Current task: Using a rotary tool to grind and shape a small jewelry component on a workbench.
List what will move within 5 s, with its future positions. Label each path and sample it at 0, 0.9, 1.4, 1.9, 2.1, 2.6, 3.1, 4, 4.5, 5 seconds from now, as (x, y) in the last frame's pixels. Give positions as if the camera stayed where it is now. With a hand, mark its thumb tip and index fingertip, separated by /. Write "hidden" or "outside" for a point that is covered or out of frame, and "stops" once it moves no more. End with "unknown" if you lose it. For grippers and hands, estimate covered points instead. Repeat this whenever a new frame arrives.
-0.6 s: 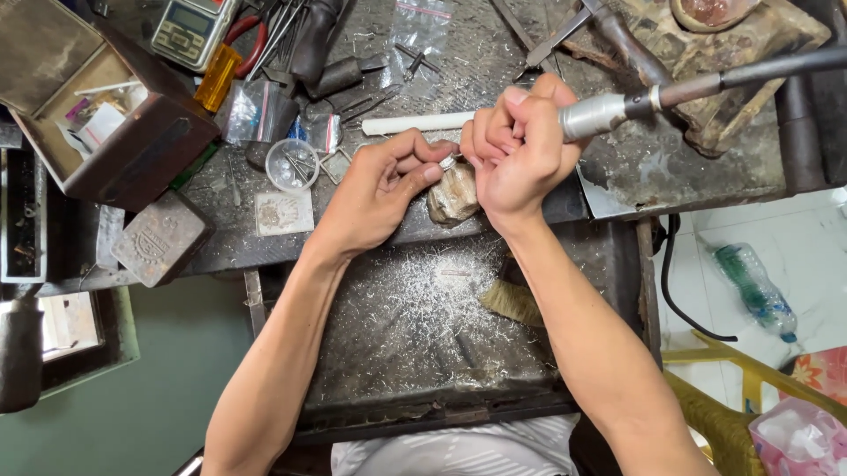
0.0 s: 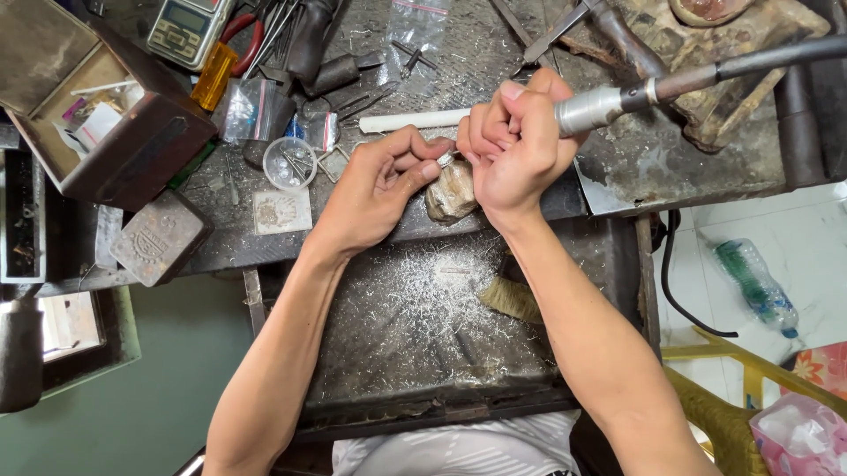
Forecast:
silver rotary tool handpiece: (585, 112) (587, 111) (645, 114) (653, 110) (657, 112) (657, 111) (631, 63) (563, 95) stops
silver ring: (445, 160) (446, 158) (444, 159) (426, 144) (430, 150) (429, 149) (430, 160) (405, 160) (390, 181) hidden
small brush with yellow handle: (516, 292) (516, 292) (516, 292) (516, 292) (516, 292) (516, 292) (516, 292) (516, 292) (514, 280) (473, 208)
left hand: (441, 167)/(429, 172) (441, 166)/(429, 174) (441, 174)/(442, 159) (414, 136)/(428, 133) (418, 138)/(434, 140) (417, 135)/(429, 145) (428, 171)/(423, 123) (404, 165)/(406, 135) (397, 192)/(385, 142) (410, 216)/(418, 171)
right hand: (506, 95)/(530, 128) (507, 97)/(532, 129) (576, 81)/(576, 125) (619, 60)/(613, 106) (622, 64)/(615, 111) (623, 63)/(614, 112) outside/(568, 38) (554, 212)/(549, 210) (517, 312)/(526, 252) (483, 218)/(499, 183)

